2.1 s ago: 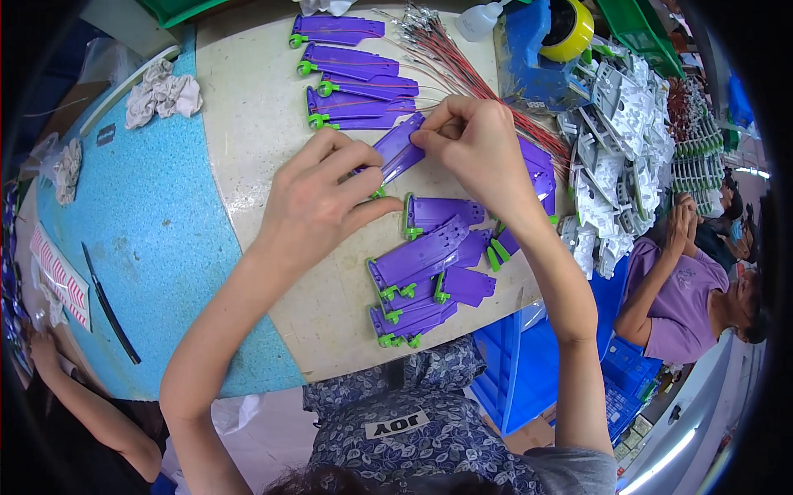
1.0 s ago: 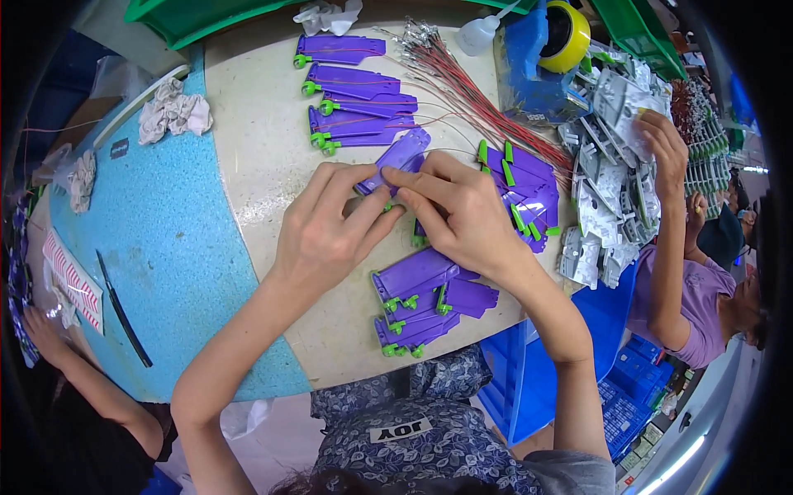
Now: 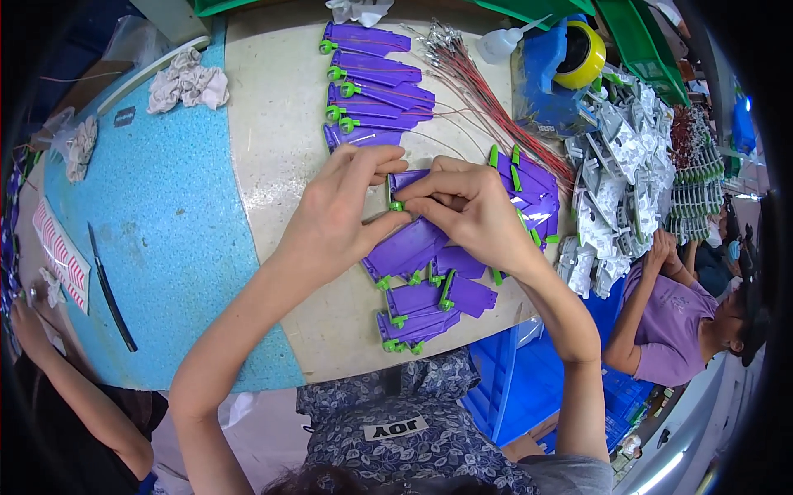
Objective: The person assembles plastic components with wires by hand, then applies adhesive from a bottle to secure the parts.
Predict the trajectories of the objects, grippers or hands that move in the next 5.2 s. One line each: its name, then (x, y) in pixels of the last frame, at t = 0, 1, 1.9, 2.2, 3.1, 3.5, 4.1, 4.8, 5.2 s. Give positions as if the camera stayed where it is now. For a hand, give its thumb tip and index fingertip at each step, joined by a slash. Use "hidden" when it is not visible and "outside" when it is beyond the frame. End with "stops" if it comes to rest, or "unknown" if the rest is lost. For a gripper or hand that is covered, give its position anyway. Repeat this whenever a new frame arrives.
purple plastic part with green hinge: (411, 186) (409, 158) (405, 162) (404, 162) (407, 163) (410, 169) (381, 136) stops
purple plastic part with green hinge: (405, 250) (405, 250) (405, 250) (405, 250) (405, 250) (405, 250) (393, 179) (404, 186) (401, 183)
thin red wire with LED: (415, 198) (426, 185) (465, 140) (465, 135) (438, 142) (427, 147) (450, 140) stops
thin red wire with LED: hidden hidden hidden hidden hidden hidden (485, 108) (403, 195) (399, 199)
left hand: (400, 215)/(398, 154) (392, 212)/(379, 194) (389, 216)/(366, 200) (390, 208)/(401, 158) (396, 209)/(387, 193) (392, 206)/(411, 160) (366, 216)/(380, 179) (394, 216)/(392, 158) (392, 214)/(383, 188)
right hand: (409, 206)/(403, 194) (415, 198)/(418, 192) (594, 105)/(581, 116) (498, 164)/(487, 165) (446, 148)/(452, 143) (434, 148)/(441, 141) (473, 123)/(476, 113) (414, 197)/(399, 183) (409, 203)/(399, 192)

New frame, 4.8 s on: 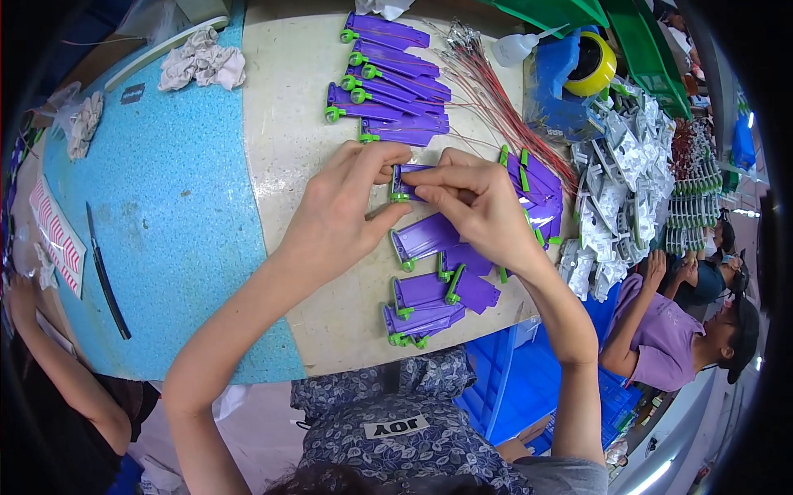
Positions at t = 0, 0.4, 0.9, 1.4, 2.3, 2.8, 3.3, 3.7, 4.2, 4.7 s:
purple plastic part with green hinge: (416, 181) (415, 178) (415, 173) (418, 168) (430, 163) (408, 147) (389, 137) stops
purple plastic part with green hinge: (426, 238) (426, 238) (426, 238) (426, 238) (426, 238) (426, 238) (418, 181) (415, 187) stops
thin red wire with LED: (415, 189) (411, 193) (409, 191) (443, 153) (493, 132) (477, 134) (446, 147) hidden hidden hidden
thin red wire with LED: hidden hidden hidden hidden hidden (479, 80) (441, 170) (411, 191) (407, 183) (405, 181)
left hand: (402, 211)/(404, 153) (400, 209)/(394, 182) (401, 211)/(388, 184) (403, 215)/(394, 197) (408, 211)/(435, 131) (400, 194)/(411, 159) (388, 207)/(402, 162) (402, 214)/(402, 154) (400, 214)/(383, 187) (399, 211)/(383, 185)
right hand: (423, 194)/(409, 178) (418, 199)/(409, 187) (415, 199)/(408, 193) (436, 166)/(445, 163) (440, 202)/(421, 187) (479, 80)/(480, 74) (451, 205)/(456, 197) (412, 195)/(412, 190) (419, 182)/(419, 176) (418, 182)/(415, 172)

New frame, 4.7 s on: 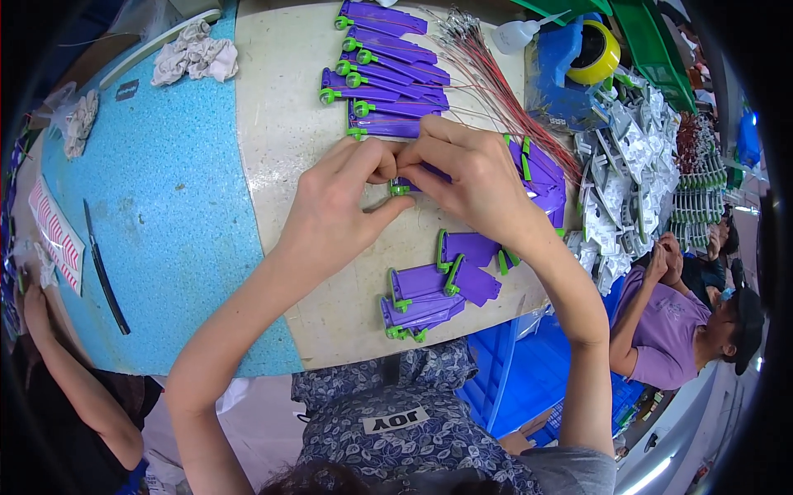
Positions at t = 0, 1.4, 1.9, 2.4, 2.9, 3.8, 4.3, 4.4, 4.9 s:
purple plastic part with green hinge: (419, 177) (419, 174) (426, 162) (430, 154) (436, 151) (432, 155) (426, 150) (410, 137) (410, 137)
purple plastic part with green hinge: (468, 249) (468, 249) (468, 249) (468, 249) (468, 249) (468, 249) (468, 249) (468, 249) (436, 204)
thin red wire with LED: (404, 171) (409, 188) (435, 160) (422, 213) (450, 132) (484, 124) (486, 121) (490, 126) (490, 126)
thin red wire with LED: hidden hidden hidden hidden hidden hidden hidden (493, 75) (554, 50)
left hand: (398, 201)/(382, 175) (410, 204)/(393, 162) (404, 212)/(392, 175) (402, 212)/(390, 191) (411, 208)/(408, 184) (411, 202)/(434, 132) (411, 195)/(427, 162) (448, 234)/(453, 194) (409, 258)/(420, 201)
right hand: (418, 172)/(414, 162) (419, 195)/(410, 184) (442, 169)/(449, 167) (440, 212)/(439, 201) (445, 142)/(458, 142) (439, 191)/(423, 182) (518, 81)/(519, 72) (500, 69)/(501, 62) (541, 51)/(555, 45)

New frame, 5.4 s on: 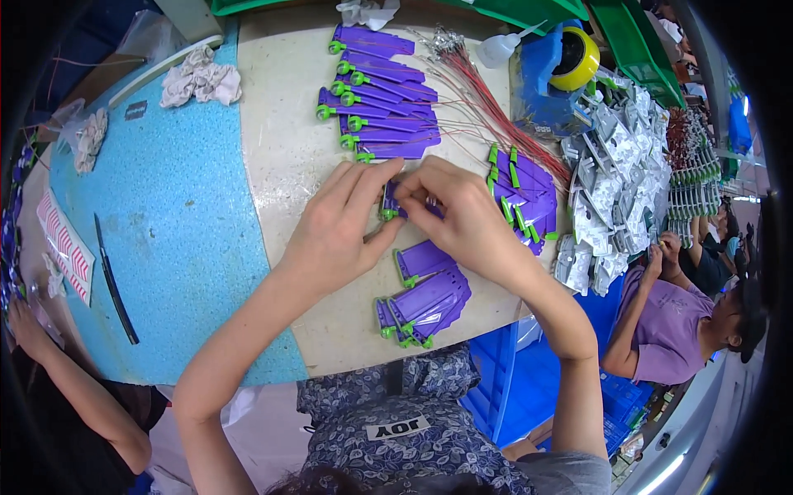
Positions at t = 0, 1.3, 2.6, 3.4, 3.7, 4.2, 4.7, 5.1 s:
purple plastic part with green hinge: (403, 200) (404, 191) (411, 180) (407, 175) (410, 178) (410, 175) (401, 190) (389, 193)
thin red wire with LED: (400, 198) (399, 200) (463, 217) (416, 181) (461, 159) (449, 195) (410, 175) (396, 192)
left hand: (389, 219)/(399, 163) (397, 220)/(391, 165) (396, 232)/(422, 164) (399, 217)/(404, 189) (395, 210)/(405, 175) (399, 213)/(414, 181) (405, 218)/(391, 155) (402, 218)/(383, 171)
right hand: (408, 198)/(406, 186) (413, 212)/(409, 204) (586, 96)/(572, 106) (421, 191)/(415, 175) (455, 169)/(463, 145) (454, 165)/(460, 160) (419, 163)/(415, 156) (412, 200)/(405, 199)

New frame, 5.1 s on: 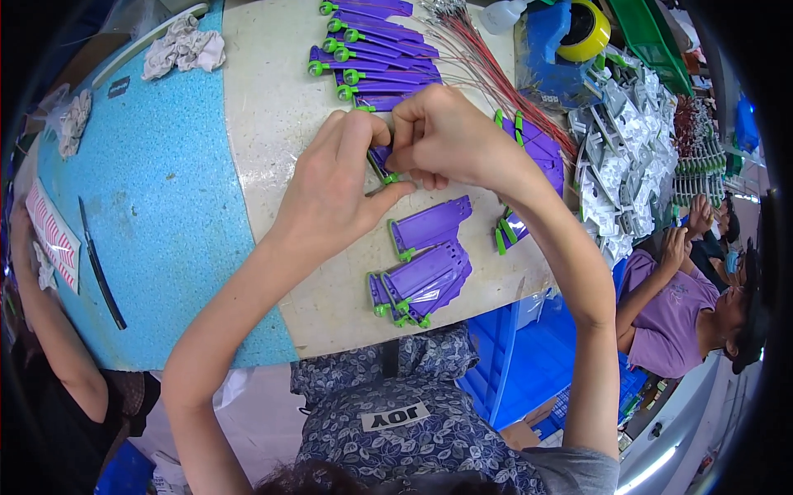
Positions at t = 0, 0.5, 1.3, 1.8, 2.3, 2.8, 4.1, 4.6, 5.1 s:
purple plastic part with green hinge: (387, 161) (411, 141) (411, 146) (410, 147) (413, 154) (411, 112) stops
purple plastic part with green hinge: (430, 226) (430, 226) (430, 226) (430, 226) (430, 226) (438, 223) (421, 160) stops
thin red wire with LED: (394, 158) (463, 159) (456, 158) (456, 168) (425, 133) (494, 151) hidden hidden hidden
thin red wire with LED: hidden hidden hidden hidden hidden hidden (427, 163) (475, 146) (481, 133)
left hand: (401, 188)/(380, 136) (392, 181)/(410, 151) (388, 180)/(413, 155) (386, 182)/(414, 155) (391, 185)/(391, 170) (420, 259)/(416, 229) (394, 204)/(393, 164) (399, 210)/(418, 167) (398, 201)/(427, 118)
right hand: (412, 168)/(404, 167) (470, 110)/(479, 111) (460, 153)/(469, 146) (463, 160)/(469, 153) (417, 134)/(428, 120) (612, 141)/(641, 114) (429, 173)/(433, 172) (577, 86)/(580, 94) (490, 157)/(476, 156)

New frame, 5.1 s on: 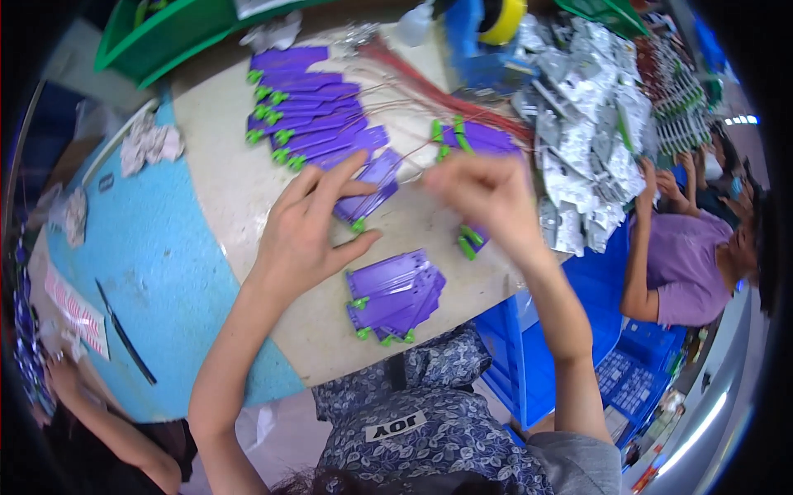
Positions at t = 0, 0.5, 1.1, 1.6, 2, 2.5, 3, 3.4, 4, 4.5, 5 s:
purple plastic part with green hinge: (369, 188) (367, 186) (355, 166) stops
purple plastic part with green hinge: (388, 275) (388, 275) (350, 211) (359, 218) (365, 201) (379, 199) (375, 197) (363, 201) (345, 182) stops
purple plastic part with green hinge: (390, 306) (390, 306) (390, 306) (390, 306) (390, 306) (390, 306) (390, 306) (390, 306) (390, 306) (361, 220) (369, 201)
thin red wire with LED: hidden (420, 95) (360, 181) (365, 225) (386, 194) (420, 177) (420, 169) (409, 167) (417, 169) hidden hidden
thin red wire with LED: hidden hidden hidden hidden hidden hidden hidden hidden (373, 57) (358, 208) (362, 220)
left hand: (365, 232)/(364, 154) (364, 227)/(366, 195) (351, 241)/(346, 202) (371, 240)/(351, 189) (364, 242)/(349, 221) (369, 249)/(345, 239) (375, 234)/(374, 176) (370, 241)/(355, 224) (371, 258)/(380, 229) (351, 241)/(351, 196) (367, 241)/(346, 208)
right hand: (431, 172)/(420, 175) (405, 109)/(406, 97) (384, 182)/(374, 173) (371, 228)/(369, 227) (389, 195)/(396, 190) (519, 54)/(515, 72) (394, 220)/(380, 209) (393, 213)/(372, 202) (381, 62)/(383, 59) (372, 219)/(373, 205) (377, 228)/(369, 225)

